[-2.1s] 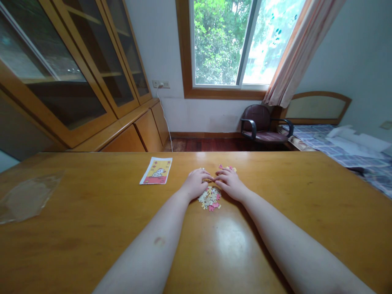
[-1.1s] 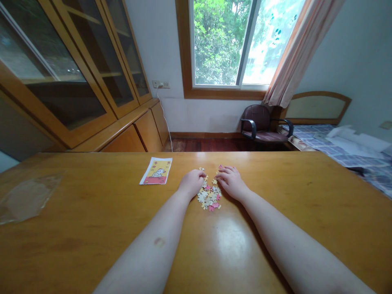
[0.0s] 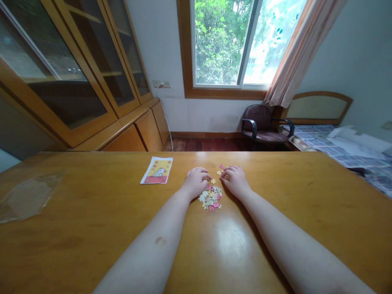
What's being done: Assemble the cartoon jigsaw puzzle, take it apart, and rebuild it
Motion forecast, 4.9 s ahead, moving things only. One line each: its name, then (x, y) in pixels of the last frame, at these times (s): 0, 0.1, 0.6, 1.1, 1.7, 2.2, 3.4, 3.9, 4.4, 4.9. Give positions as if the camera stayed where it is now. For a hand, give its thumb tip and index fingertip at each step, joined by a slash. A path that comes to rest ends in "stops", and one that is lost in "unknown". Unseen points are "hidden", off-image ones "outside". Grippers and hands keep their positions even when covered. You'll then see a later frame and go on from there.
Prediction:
right hand: (221, 178)/(221, 178) (222, 178)/(221, 178) (219, 181)/(216, 181) (226, 173)/(232, 166) (227, 172)/(227, 178) (220, 179)/(217, 181) (219, 179)/(219, 183) (220, 179)/(219, 183) (216, 184)/(216, 186) (214, 188)/(214, 187)

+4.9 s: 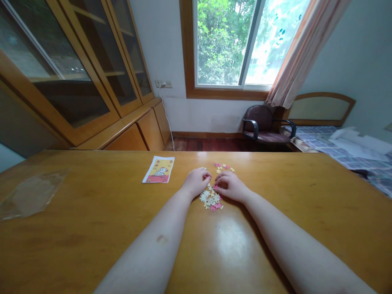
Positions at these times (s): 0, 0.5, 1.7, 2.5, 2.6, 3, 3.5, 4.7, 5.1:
pink puzzle piece: (216, 188) (217, 181) stops
left hand: (209, 177)/(211, 179) (216, 181)/(217, 183) stops
right hand: (215, 188)/(216, 186) (217, 182)/(217, 180) (216, 183)/(216, 181) (217, 183)/(217, 180) stops

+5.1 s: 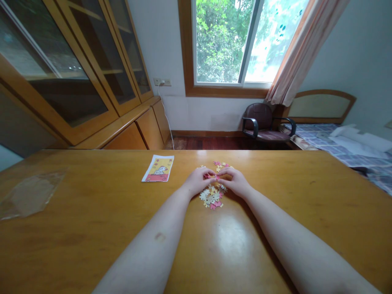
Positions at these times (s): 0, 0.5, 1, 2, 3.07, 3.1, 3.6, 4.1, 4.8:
pink puzzle piece: (216, 178) (207, 174) (207, 175) (207, 175) (206, 172) (206, 172) (206, 172) (204, 173) hidden
left hand: (216, 179)/(216, 177) (210, 176)/(210, 173) (209, 179)/(212, 178) (203, 175)/(208, 173) (201, 174)/(207, 173) (201, 174)/(207, 173) (202, 173)/(208, 173) (195, 172)/(201, 172) (206, 179)/(212, 172)
right hand: (217, 180)/(218, 177) (215, 183)/(216, 182) (217, 179)/(216, 182) (214, 185)/(209, 182) (226, 174)/(223, 175) (226, 174)/(223, 175) (228, 176)/(225, 178) (218, 180)/(216, 182) (218, 176)/(217, 174)

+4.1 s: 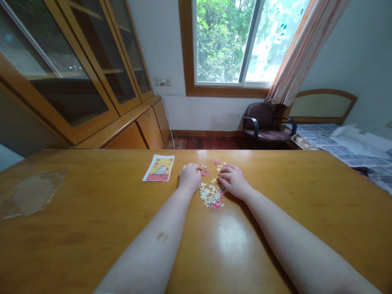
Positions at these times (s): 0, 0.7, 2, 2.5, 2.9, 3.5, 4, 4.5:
left hand: (196, 172)/(201, 171) (207, 178)/(212, 171) (201, 174)/(207, 170) (197, 172)/(205, 173) (198, 173)/(205, 171) (201, 174)/(203, 166) (199, 173)/(205, 172) (198, 173)/(203, 173)
right hand: (219, 180)/(216, 182) (219, 176)/(217, 174) (221, 174)/(219, 174) (219, 176)/(216, 173) (220, 174)/(218, 172) (219, 176)/(218, 172) (215, 184)/(210, 179) (216, 183)/(212, 186)

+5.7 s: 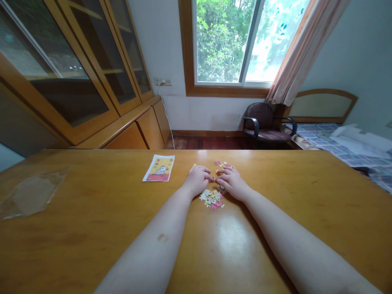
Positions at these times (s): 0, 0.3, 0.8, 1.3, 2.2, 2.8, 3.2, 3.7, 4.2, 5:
left hand: (206, 178)/(214, 181) (206, 178)/(214, 181) (202, 175)/(209, 176) (216, 188)/(219, 184) (207, 174)/(208, 172) (215, 183)/(218, 182) (218, 188)/(219, 188) (203, 174)/(205, 175) (201, 172)/(205, 171) (206, 177)/(212, 177)
right hand: (217, 180)/(215, 182) (219, 177)/(216, 180) (221, 175)/(222, 187) (221, 173)/(222, 185) (222, 173)/(222, 182) (223, 172)/(221, 181) (223, 172)/(221, 181) (220, 175)/(219, 185) (220, 175)/(218, 177) (215, 185)/(214, 185)

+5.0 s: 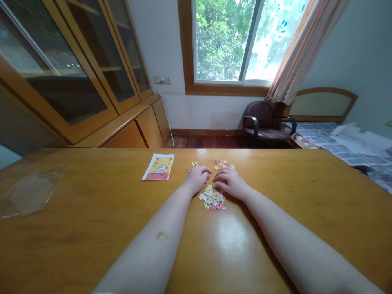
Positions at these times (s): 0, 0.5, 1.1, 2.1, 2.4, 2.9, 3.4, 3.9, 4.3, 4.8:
left hand: (205, 175)/(211, 175) (209, 176)/(213, 177) (210, 180)/(212, 184) (204, 174)/(207, 178) (200, 169)/(204, 172) (184, 163)/(190, 161) (190, 164)/(196, 162) (202, 173)/(207, 174) (205, 175)/(211, 178) (206, 178)/(212, 184)
right hand: (215, 183)/(214, 183) (215, 182)/(217, 183) (220, 176)/(221, 179) (224, 177)/(222, 183) (223, 187)/(220, 185) (220, 186)/(220, 185) (218, 181)/(216, 183) (216, 185)/(211, 184) (218, 180)/(214, 180) (216, 182)/(216, 181)

